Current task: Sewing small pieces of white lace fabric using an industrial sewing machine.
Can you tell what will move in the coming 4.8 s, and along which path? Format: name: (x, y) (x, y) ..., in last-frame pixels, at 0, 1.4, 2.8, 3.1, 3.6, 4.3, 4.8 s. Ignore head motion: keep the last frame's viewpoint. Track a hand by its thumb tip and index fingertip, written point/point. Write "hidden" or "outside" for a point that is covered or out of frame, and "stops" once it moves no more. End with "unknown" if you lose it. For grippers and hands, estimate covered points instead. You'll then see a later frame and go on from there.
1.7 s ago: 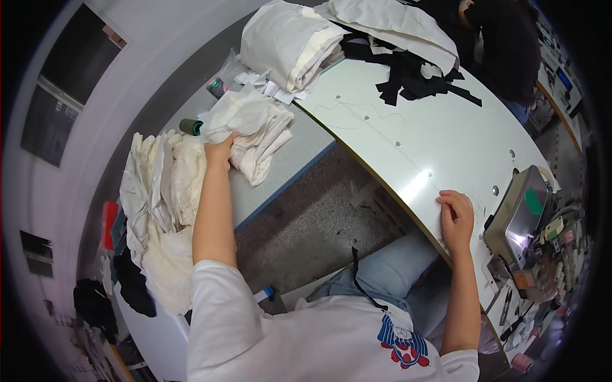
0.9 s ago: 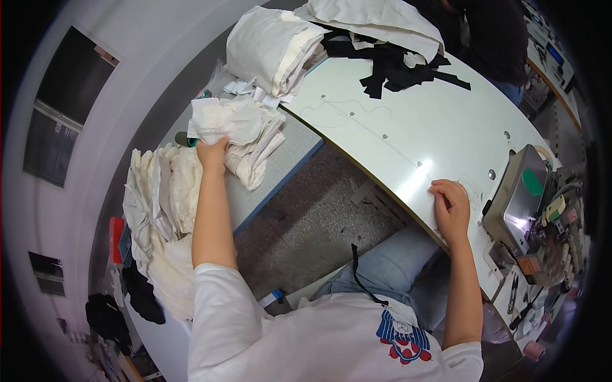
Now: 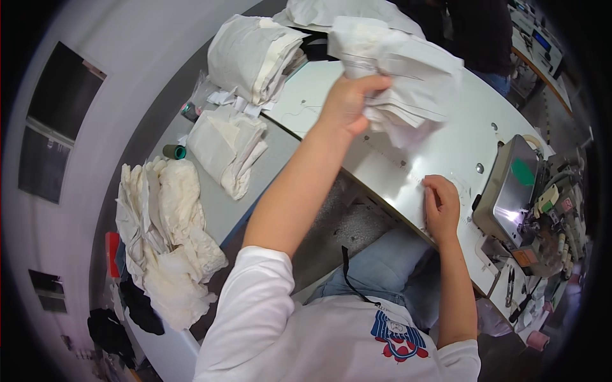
stack of paper patterns and lace cuts: (397, 76) (456, 137) (436, 159) stops
plain paper pattern piece: hidden (426, 139) (403, 82) (445, 68) (285, 34) (347, 76) (387, 112)
bundle of white lace pieces: hidden (443, 132) (423, 118) (434, 117) (312, 60) (334, 99) (334, 99)
paper pattern piece with printed text: hidden hidden hidden hidden (424, 133) (434, 109) (437, 120)
left hand: (387, 81)/(385, 65) (420, 180)/(431, 158) (385, 73)/(385, 59) (447, 93)/(446, 53) outside (410, 110)/(415, 102) (427, 154)/(430, 142)
right hand: (431, 189)/(428, 185) (453, 185)/(465, 175) (458, 129)/(459, 121) (447, 90)/(446, 76) (442, 135)/(448, 120) (456, 135)/(461, 128) (433, 157)/(433, 156)

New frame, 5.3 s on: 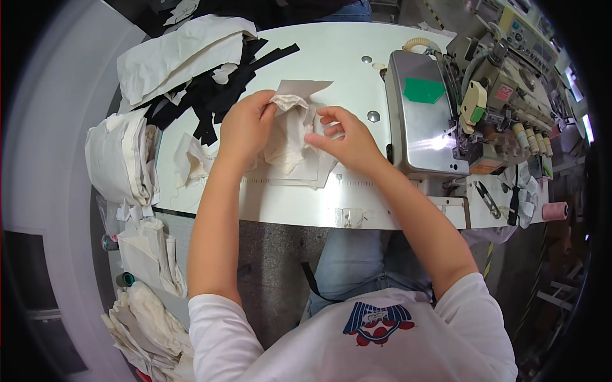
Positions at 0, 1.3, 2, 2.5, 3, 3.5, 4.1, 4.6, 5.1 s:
plain paper pattern piece: (231, 149) (231, 149) (231, 149) (189, 108) (205, 114) stops
sheer embroidered lace piece: hidden hidden hidden hidden (237, 147) (197, 146) (120, 140) (139, 147) (399, 215)
left hand: (274, 104)/(275, 97) (298, 141)/(300, 120) (207, 167)/(216, 139) (196, 130)/(192, 109) (231, 147)/(230, 148) (179, 131)/(187, 129) (61, 120)/(68, 114) (56, 112)/(77, 96) (355, 170)/(367, 162)
right hand: (308, 141)/(320, 114) (322, 170)/(318, 160) stops

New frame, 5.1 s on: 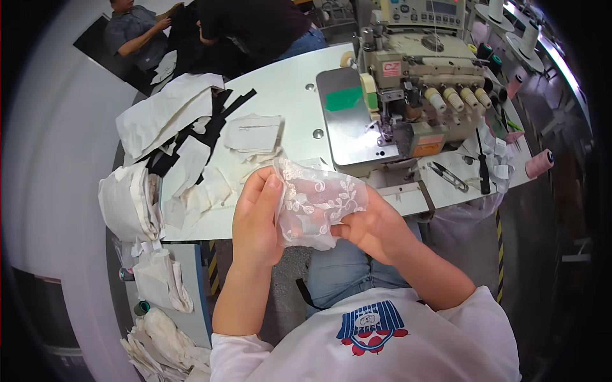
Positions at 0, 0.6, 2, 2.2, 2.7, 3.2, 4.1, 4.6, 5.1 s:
sheer embroidered lace piece: (318, 203) (351, 209) (363, 226) (363, 227) (324, 248) (338, 222) (344, 185) (368, 157) (370, 151)
left hand: (272, 176)/(286, 169) (306, 201)/(322, 187) (329, 239)/(326, 241) (316, 233)/(320, 234) (320, 290)/(319, 279) (287, 224)/(317, 213) (308, 176)/(308, 159) (361, 183)/(367, 157) (372, 191)/(375, 165)
right hand: (369, 198)/(327, 184) (386, 203)/(370, 186) (389, 222)/(406, 189) (387, 223)/(405, 189) (352, 214)/(312, 240) (332, 247)/(325, 206) (378, 193)/(369, 177) (385, 174)/(394, 151) (387, 185)/(391, 154)

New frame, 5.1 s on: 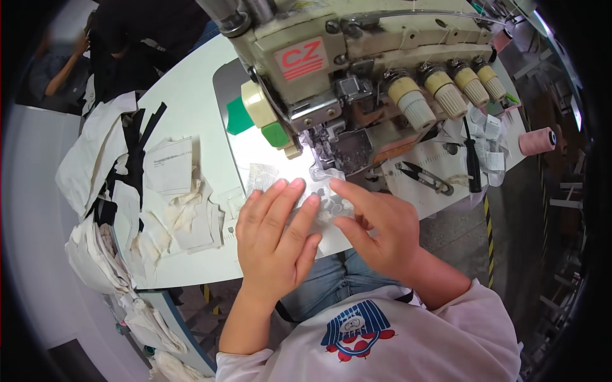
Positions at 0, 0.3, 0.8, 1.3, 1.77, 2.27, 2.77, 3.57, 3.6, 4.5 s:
paper pattern piece with printed text: (168, 166) (168, 166) (168, 166) (167, 166) (146, 156) (158, 156) stops
bundle of white lace pieces: hidden hidden hidden hidden (175, 171) (184, 163) (134, 155) (199, 280) (199, 282) (203, 284)
left hand: (317, 233)/(315, 198) (314, 230)/(312, 194) (309, 217)/(302, 180) (182, 192)/(173, 182) (155, 183)/(143, 170) (168, 182)/(167, 177) (104, 159)/(108, 156) (137, 269)/(140, 256) (138, 271)/(142, 258) (156, 274)/(155, 265)
right hand: (338, 220)/(338, 179) (346, 206)/(349, 163) (344, 220)/(343, 181) (356, 233)/(347, 207) (342, 245)/(329, 223) (337, 250)/(322, 230) (335, 258)/(320, 241) (233, 269)/(236, 250) (235, 269)/(238, 253) (249, 279)/(240, 262)

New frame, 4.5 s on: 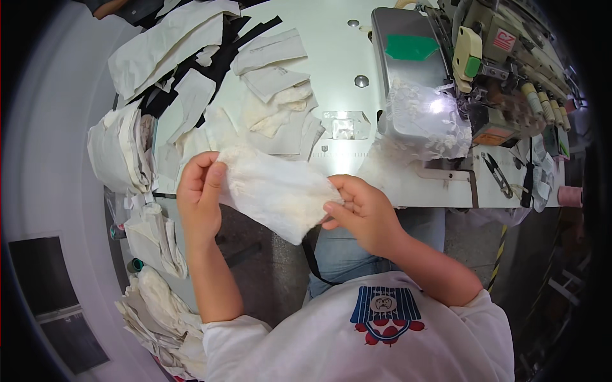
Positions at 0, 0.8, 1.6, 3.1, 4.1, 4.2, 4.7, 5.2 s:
bundle of white lace pieces: (279, 191) (282, 146) (275, 156) (229, 144) stops
paper pattern piece with drawn lines: (274, 81) (274, 81) (274, 81) (262, 61) (323, 164) (315, 155) (300, 75) (300, 75)
bundle of white lace pieces: (290, 96) (290, 96) (290, 96) (250, 71) (280, 132) (251, 122) (269, 140) (308, 127)
left hand: (218, 164)/(219, 156) (304, 208)/(303, 194) (253, 161)/(248, 149) (235, 57)/(235, 48) (222, 90)/(234, 84) (194, 92)/(204, 84) (223, 106)/(243, 94) (293, 148)/(294, 128)
right hand: (328, 205)/(321, 185) (343, 172)/(328, 172) (325, 220)/(320, 189) (333, 218)/(329, 194) (329, 147)/(324, 127) (324, 149)/(321, 126) (294, 158)/(301, 114) (345, 169)/(344, 146)

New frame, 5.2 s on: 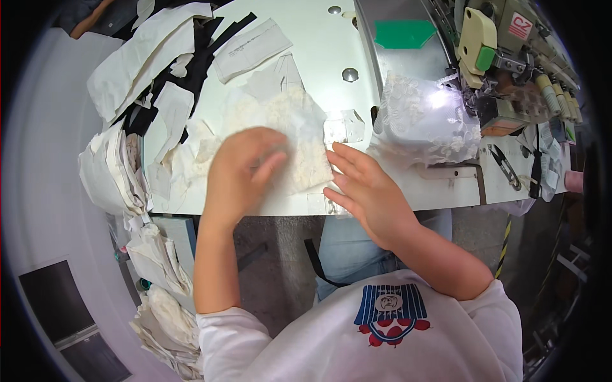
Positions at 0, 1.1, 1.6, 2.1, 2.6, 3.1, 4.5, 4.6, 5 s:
bundle of white lace pieces: (292, 138) (283, 133) (285, 123) stops
sheer embroidered lace piece: hidden hidden (300, 158) (294, 165) (283, 154) (260, 143) (390, 164) (406, 153) (417, 169)
left hand: (280, 159)/(278, 137) (300, 176)/(296, 171) (282, 155)/(280, 143) (284, 154)/(277, 134) (259, 139)/(253, 125) (224, 135)/(215, 117) (349, 157)/(333, 103) (367, 142)/(354, 85) (425, 141)/(417, 125)
right hand: (339, 177)/(336, 149) (356, 190)/(337, 160) (327, 208)/(320, 180) (318, 184)/(304, 165) (315, 187)/(316, 183) (298, 192)/(299, 157) (425, 186)/(408, 144) (438, 176)/(423, 132) (417, 186)/(412, 151)

